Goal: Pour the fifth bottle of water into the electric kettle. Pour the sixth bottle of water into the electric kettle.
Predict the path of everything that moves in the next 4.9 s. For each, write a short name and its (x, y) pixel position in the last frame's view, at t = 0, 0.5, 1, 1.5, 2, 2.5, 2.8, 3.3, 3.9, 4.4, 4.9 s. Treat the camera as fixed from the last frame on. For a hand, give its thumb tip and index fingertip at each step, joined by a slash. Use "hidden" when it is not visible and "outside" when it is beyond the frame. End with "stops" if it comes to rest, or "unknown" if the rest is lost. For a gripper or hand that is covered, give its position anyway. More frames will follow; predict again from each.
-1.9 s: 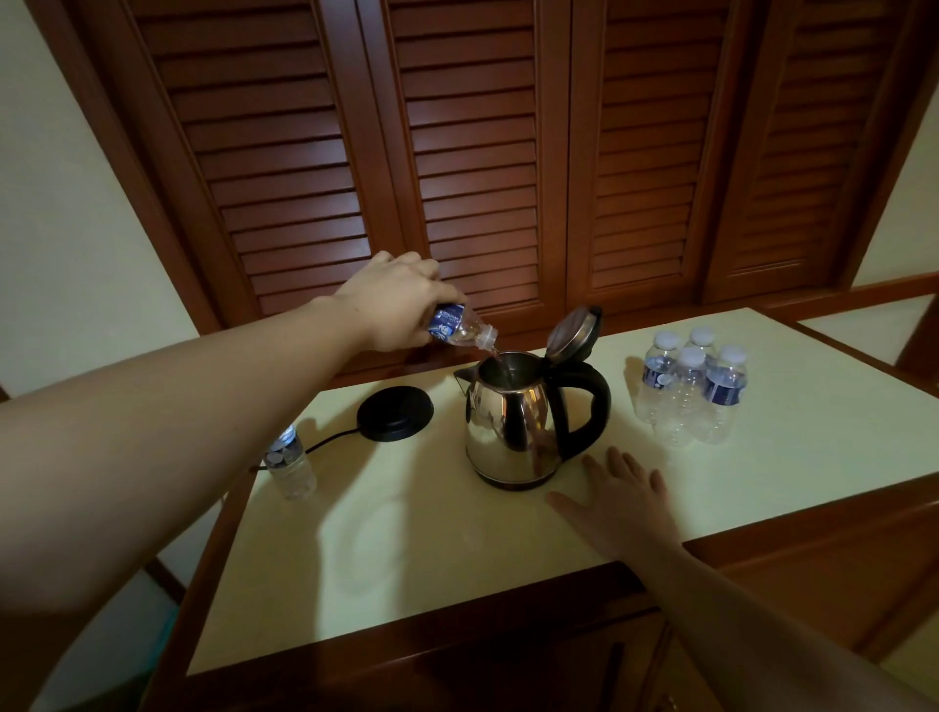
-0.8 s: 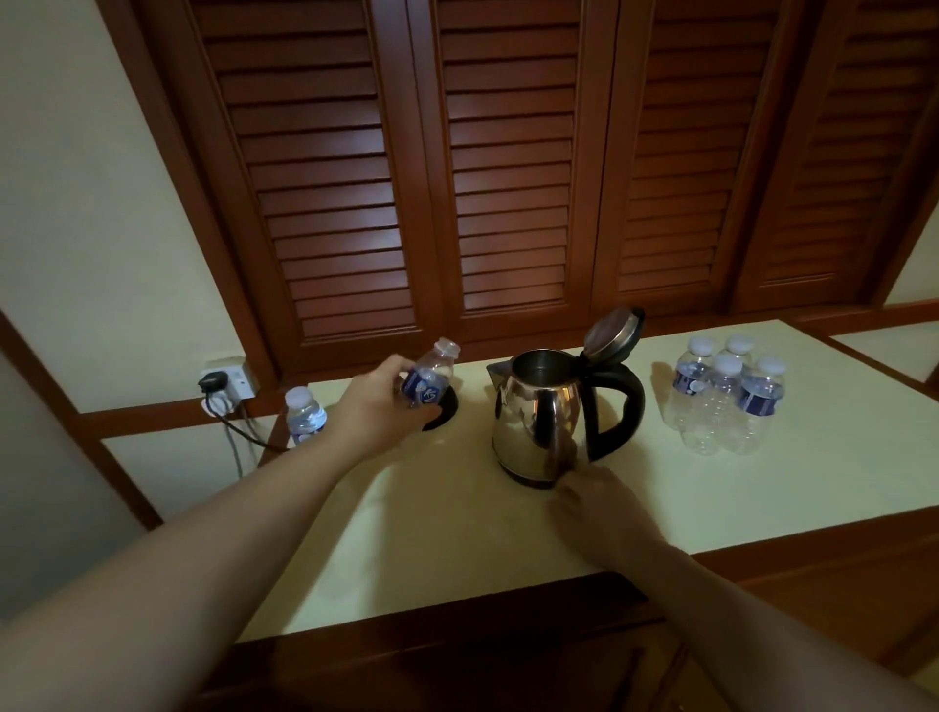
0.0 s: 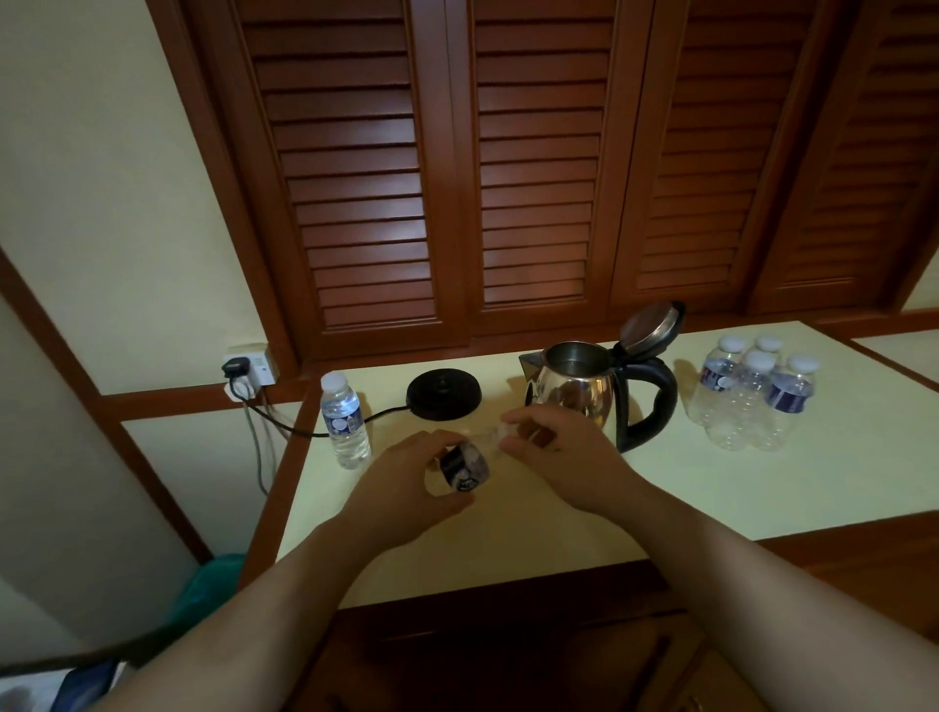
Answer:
clear water bottle with blue label: (461, 467) (487, 465) (531, 466) (667, 466) (822, 442) (809, 429) stops
clear water bottle with blue and red label: (345, 420) (345, 420) (345, 420) (345, 420) (345, 420) (345, 420) (345, 420) (345, 420) (344, 418) (421, 472) (422, 482)
white bottle cap: (508, 432) (534, 450) (632, 439) (735, 428) (856, 399) (844, 387) stops
white bottle cap: (333, 382) (333, 382) (333, 382) (333, 382) (333, 382) (333, 382) (333, 382) (333, 382) (333, 382) (414, 430) hidden
left hand: (472, 491)/(466, 433) (497, 489)/(498, 431) (547, 493)/(545, 438) (677, 509)/(656, 443) (659, 525)/(662, 504) (651, 517)/(654, 501) (611, 499)/(612, 483) (437, 500)/(435, 491) (383, 442)/(336, 418) (442, 504)/(419, 483) (439, 511)/(416, 484)
right hand: (504, 438)/(501, 419) (534, 432)/(556, 463) (583, 435)/(598, 467) (702, 447)/(725, 449) (832, 422)/(855, 405) (804, 437)/(889, 399) (728, 476)/(754, 464) (486, 523)/(489, 478) (481, 520)/(483, 474) (478, 520)/(484, 479) (385, 447)/(425, 435)

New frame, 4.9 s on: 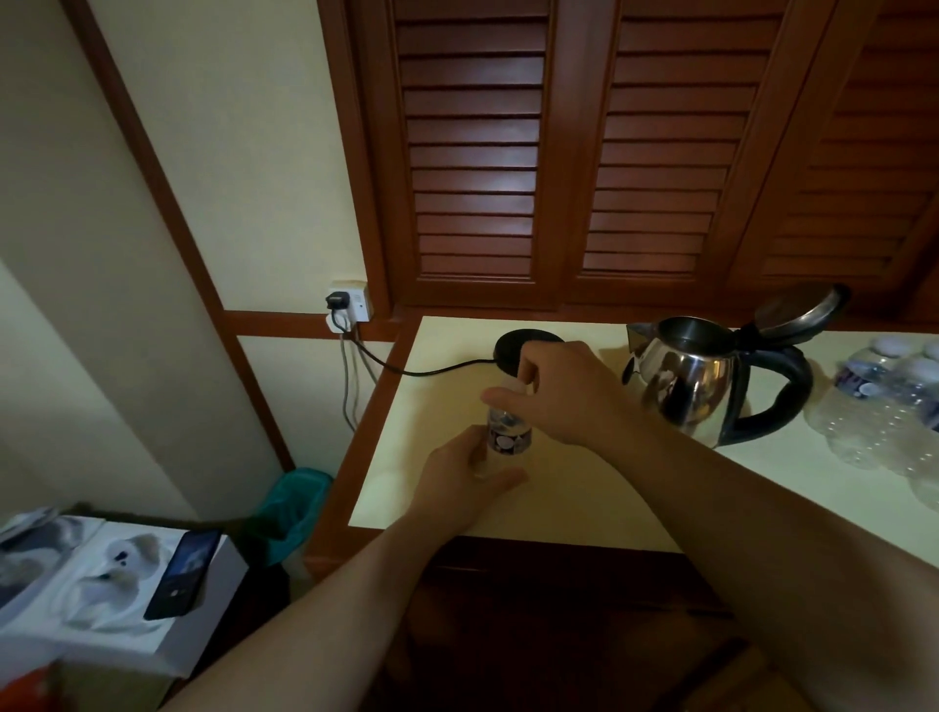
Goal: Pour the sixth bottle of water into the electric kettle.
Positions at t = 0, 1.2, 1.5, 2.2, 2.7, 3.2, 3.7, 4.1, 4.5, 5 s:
clear water bottle with blue and red label: (509, 433) (509, 432) (509, 434) (544, 373) (625, 311) (617, 310) (613, 302) (615, 294) (623, 293) (638, 294)
white bottle cap: hidden (541, 369) (588, 454) hidden hidden hidden hidden hidden hidden hidden
left hand: (523, 464)/(502, 434) (522, 467)/(500, 436) (524, 467)/(501, 429) (565, 394)/(536, 367) (633, 345)/(624, 306) (614, 335)/(630, 289) (607, 320)/(630, 277) (609, 309)/(631, 264) (618, 306)/(640, 263) (625, 301)/(656, 265)
right hand: (486, 391)/(525, 387) (537, 370)/(523, 347) (577, 456)/(574, 438) (691, 470)/(735, 453) (697, 468)/(737, 440) stops

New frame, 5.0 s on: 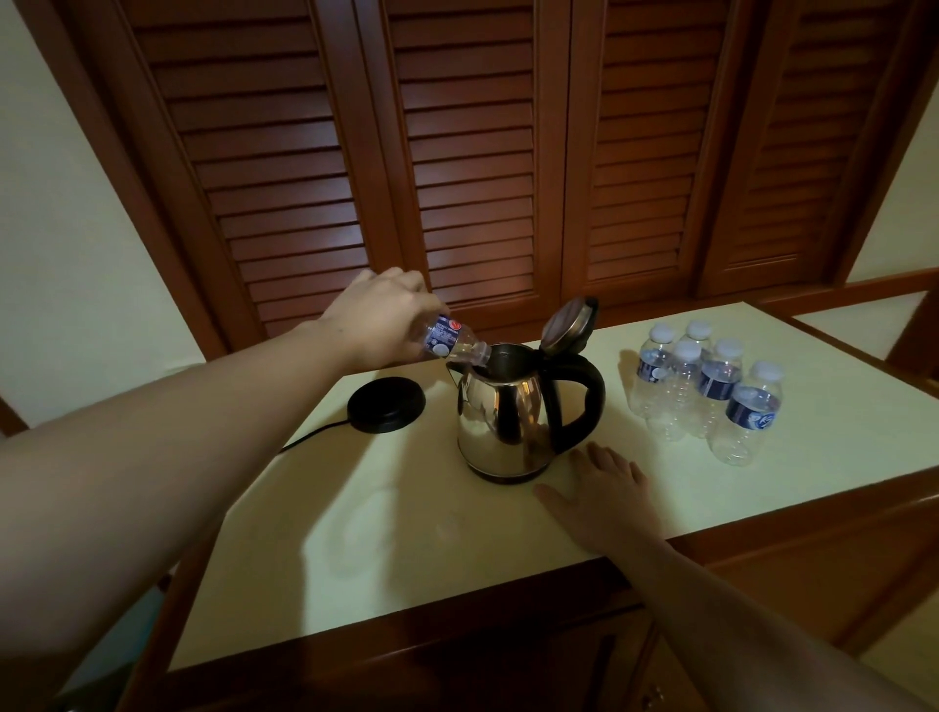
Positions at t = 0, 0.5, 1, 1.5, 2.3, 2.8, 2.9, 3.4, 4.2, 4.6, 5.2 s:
clear water bottle with blue and red label: (440, 336) (449, 336) (412, 413) (372, 477) (370, 505) (393, 507) (400, 505) (514, 494) (652, 456) (704, 421) (711, 419)
white bottle cap: hidden hidden hidden hidden (398, 490) (421, 502) (433, 500) (573, 477) (665, 417) (718, 383) (725, 377)
left hand: (427, 346)/(449, 306) (435, 333)/(464, 301) (416, 452)/(400, 415) (382, 504)/(368, 458) (376, 532)/(377, 470) (399, 525)/(404, 465) (403, 526)/(409, 464) (518, 521)/(521, 455) (671, 486)/(643, 451) (718, 460)/(684, 440) (721, 465)/(687, 445)
right hand: (539, 481)/(573, 446) (541, 482)/(571, 449) (544, 487)/(557, 480) (432, 530)/(437, 509) (418, 497)/(413, 463) (439, 504)/(441, 493) (455, 512)/(451, 482) (562, 458)/(564, 461) (751, 481)/(769, 491) (746, 471)/(763, 435) (751, 464)/(748, 431)

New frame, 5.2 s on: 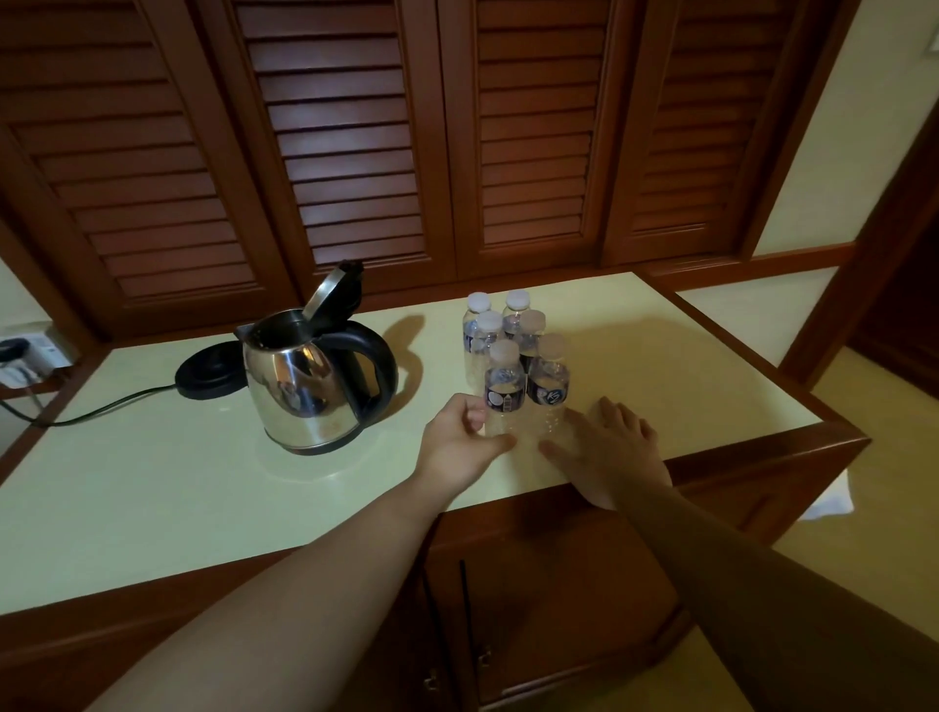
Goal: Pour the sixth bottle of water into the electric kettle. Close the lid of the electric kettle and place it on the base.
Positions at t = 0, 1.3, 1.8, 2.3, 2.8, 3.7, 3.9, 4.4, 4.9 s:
steel electric kettle with hinged lid: (299, 383) (299, 383) (299, 383) (300, 380) (312, 382) (219, 323) (194, 312) (192, 322) (191, 320)
left hand: (516, 440)/(490, 419) (284, 453)/(278, 451) (263, 409)/(255, 393) (275, 405)/(261, 364) (281, 409)/(266, 344) (194, 345)/(176, 309) (176, 333)/(156, 301) (170, 340)/(156, 297) (169, 338)/(156, 296)
right hand: (542, 439)/(560, 405) (355, 454)/(369, 472) (278, 289)/(311, 271) (245, 343)/(273, 299) (284, 372)/(386, 328) (204, 316)/(277, 262) (177, 299)/(253, 252) (176, 310)/(255, 268) (171, 308)/(247, 268)

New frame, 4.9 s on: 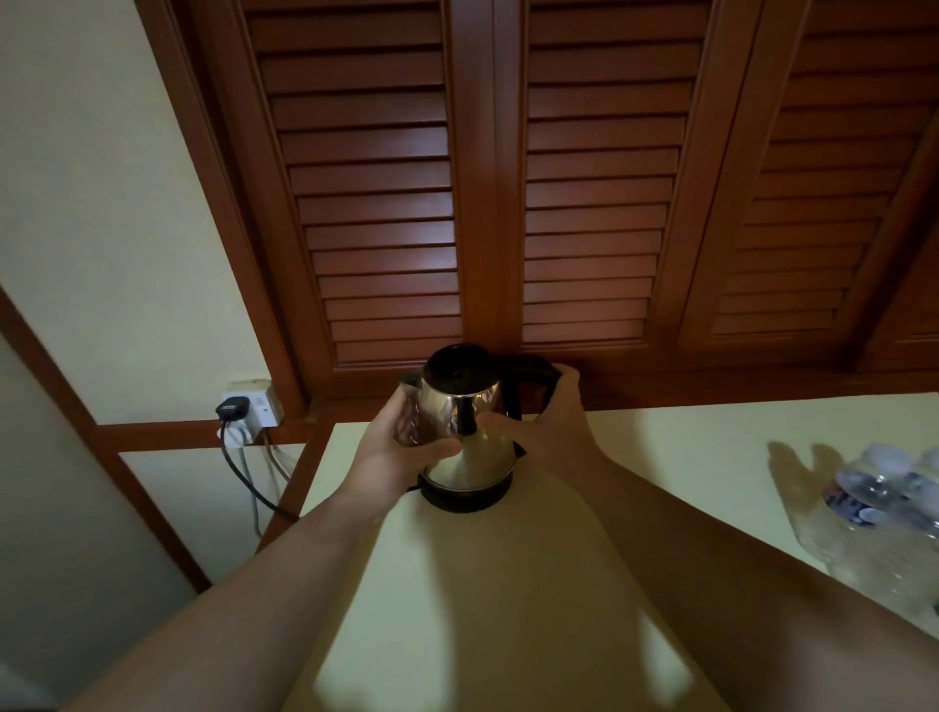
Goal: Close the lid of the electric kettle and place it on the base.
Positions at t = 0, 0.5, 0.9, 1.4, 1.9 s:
steel electric kettle with hinged lid: (465, 421) (462, 422) (460, 423) (459, 462) (451, 489)
left hand: (462, 450)/(445, 395) (455, 451)/(438, 399) (455, 451)/(432, 391) (453, 493)/(410, 415) (438, 533)/(410, 451)
right hand: (478, 419)/(535, 367) (478, 418)/(534, 369) (476, 420)/(529, 372) (486, 463)/(539, 412) (531, 410)/(544, 414)

